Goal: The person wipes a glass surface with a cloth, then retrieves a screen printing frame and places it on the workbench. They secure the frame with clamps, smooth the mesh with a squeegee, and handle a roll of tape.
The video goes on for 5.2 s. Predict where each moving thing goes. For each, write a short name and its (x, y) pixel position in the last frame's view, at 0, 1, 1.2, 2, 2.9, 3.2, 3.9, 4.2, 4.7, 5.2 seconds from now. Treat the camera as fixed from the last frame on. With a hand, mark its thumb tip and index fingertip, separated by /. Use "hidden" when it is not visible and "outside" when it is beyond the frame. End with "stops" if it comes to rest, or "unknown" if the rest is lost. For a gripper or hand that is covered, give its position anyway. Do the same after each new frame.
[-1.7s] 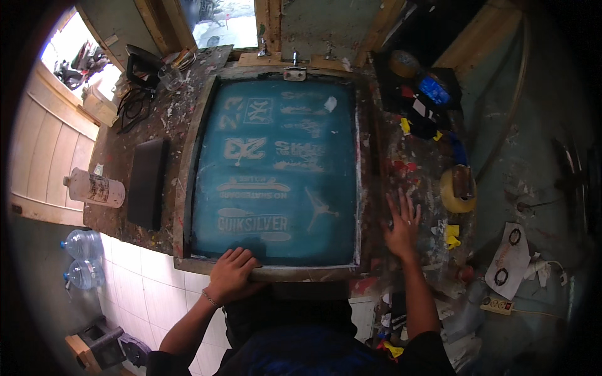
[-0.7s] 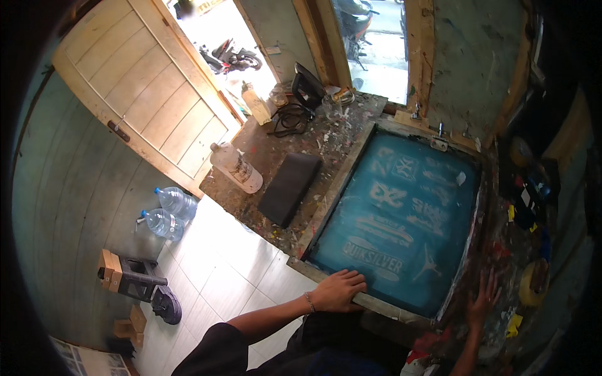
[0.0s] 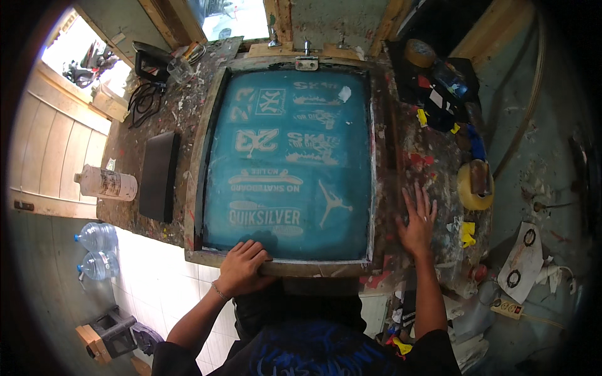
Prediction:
small wooden-handled squeegee: (480, 178) (480, 178) (480, 178) (475, 175) (493, 174) (385, 146) (337, 160) stops
left hand: (273, 275)/(266, 260) (274, 271)/(262, 257) (271, 271)/(259, 252) (295, 259)/(291, 252) (279, 263)/(275, 256) (278, 261)/(274, 255) stops

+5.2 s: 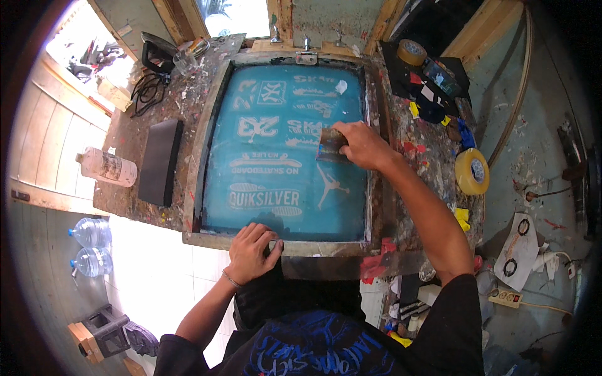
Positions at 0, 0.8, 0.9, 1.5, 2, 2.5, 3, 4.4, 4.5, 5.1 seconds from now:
small wooden-handled squeegee: (332, 145) (332, 144) (333, 146) (331, 163) (331, 171) (331, 168) (333, 164) (332, 140) stops
right hand: (344, 146)/(336, 133) (345, 146)/(340, 136) (344, 147)/(339, 135) (343, 169)/(337, 150) (344, 174)/(337, 162) (343, 170)/(335, 152) (342, 166)/(336, 148) (343, 141)/(335, 127) stops

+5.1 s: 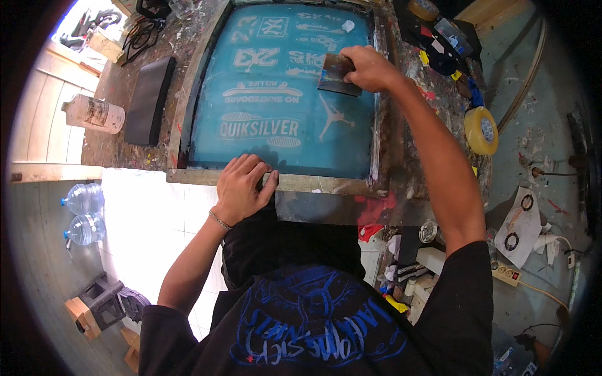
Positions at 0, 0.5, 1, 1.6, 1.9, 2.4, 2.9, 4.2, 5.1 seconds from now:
small wooden-handled squeegee: (337, 75) (337, 75) (336, 75) (336, 85) (334, 96) (336, 96) (339, 72) stops
right hand: (348, 77)/(344, 64) (348, 78)/(341, 63) (348, 79)/(342, 63) (350, 89)/(344, 76) (348, 102)/(341, 88) (350, 101)/(343, 85) (347, 76)/(342, 61) stops

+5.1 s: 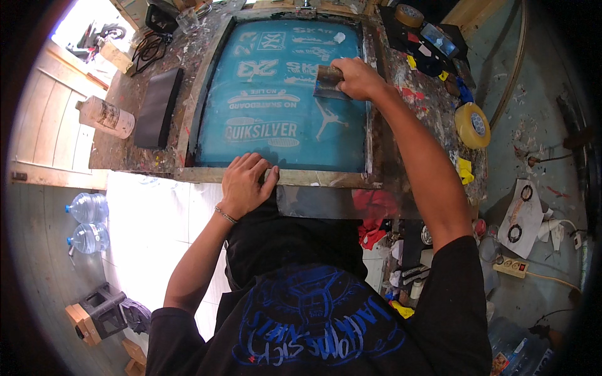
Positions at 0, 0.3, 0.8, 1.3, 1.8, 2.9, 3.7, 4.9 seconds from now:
small wooden-handled squeegee: (330, 83) (331, 85) (330, 101) (328, 117) (367, 117) (431, 81) stops
small yellow fabric patch: (443, 75) (443, 75) (443, 75) (443, 75) (443, 75) (443, 75) (443, 75) (449, 136)
left hand: (274, 168)/(266, 170) (274, 168)/(266, 170) (274, 167)/(266, 169) (274, 166)/(265, 169) (270, 169)/(262, 173) (267, 184)/(262, 182) (264, 191)/(263, 185) (402, 150)/(411, 133)
right hand: (341, 84)/(334, 72) (342, 89)/(334, 76) (342, 105)/(333, 91) (338, 124)/(330, 107) (370, 125)/(371, 102) (431, 80)/(434, 76) (430, 45)/(432, 51) (450, 137)/(449, 135)

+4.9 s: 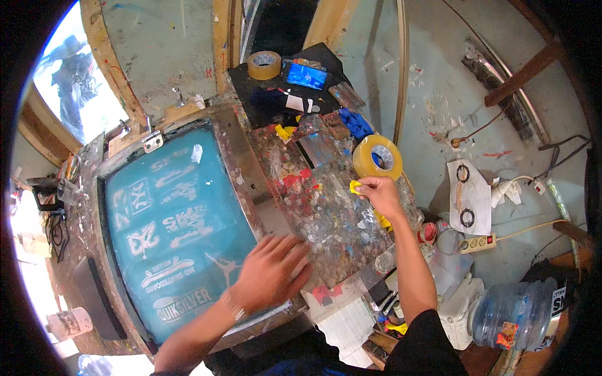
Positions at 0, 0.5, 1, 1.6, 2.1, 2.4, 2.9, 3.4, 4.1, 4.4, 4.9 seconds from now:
small yellow fabric patch: (356, 187) (335, 182) (339, 181) (338, 181) stops
yellow cloth rag: (383, 220) (383, 220) (383, 220) (383, 220) (383, 220) (383, 220) (383, 220) (384, 215) (379, 244) (354, 262) (350, 269)
left hand: (307, 270)/(309, 248) (332, 233)/(326, 197) (333, 233)/(327, 197) (334, 233)/(327, 197) (334, 232)/(328, 196) (334, 235)/(328, 198) (326, 217)/(334, 190) (352, 258)/(356, 234) (355, 254)/(354, 249) (348, 260)/(349, 250) (343, 267)/(340, 248)
right hand: (357, 187)/(355, 184) (335, 184)/(336, 181) (340, 182)/(341, 181) (339, 181)/(339, 179) (338, 180)/(339, 179) (339, 182)/(341, 180) (372, 198)/(376, 189) (384, 214)/(391, 210) (390, 240)/(389, 215) (357, 251)/(356, 240) (352, 269)/(350, 255)

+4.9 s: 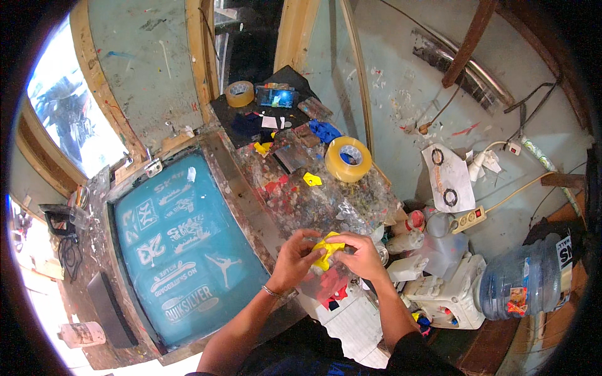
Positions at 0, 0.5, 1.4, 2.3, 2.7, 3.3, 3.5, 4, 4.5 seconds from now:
yellow cloth rag: (327, 249) (329, 250) (353, 260) (361, 242) stops
left hand: (324, 252)/(321, 237) (321, 253)/(319, 246) (342, 248)/(341, 232) (347, 256)/(350, 234) (350, 256)/(352, 235) (350, 256)/(353, 237) (349, 257)/(352, 237) (348, 256)/(353, 239) (344, 257)/(350, 240)
right hand: (334, 254)/(330, 241) (334, 255)/(331, 244) (362, 255)/(362, 251) (356, 235)/(356, 232) (359, 233)/(357, 232) (357, 232)/(356, 230) (357, 232)/(356, 229) (355, 232)/(359, 228) (353, 235)/(363, 228)

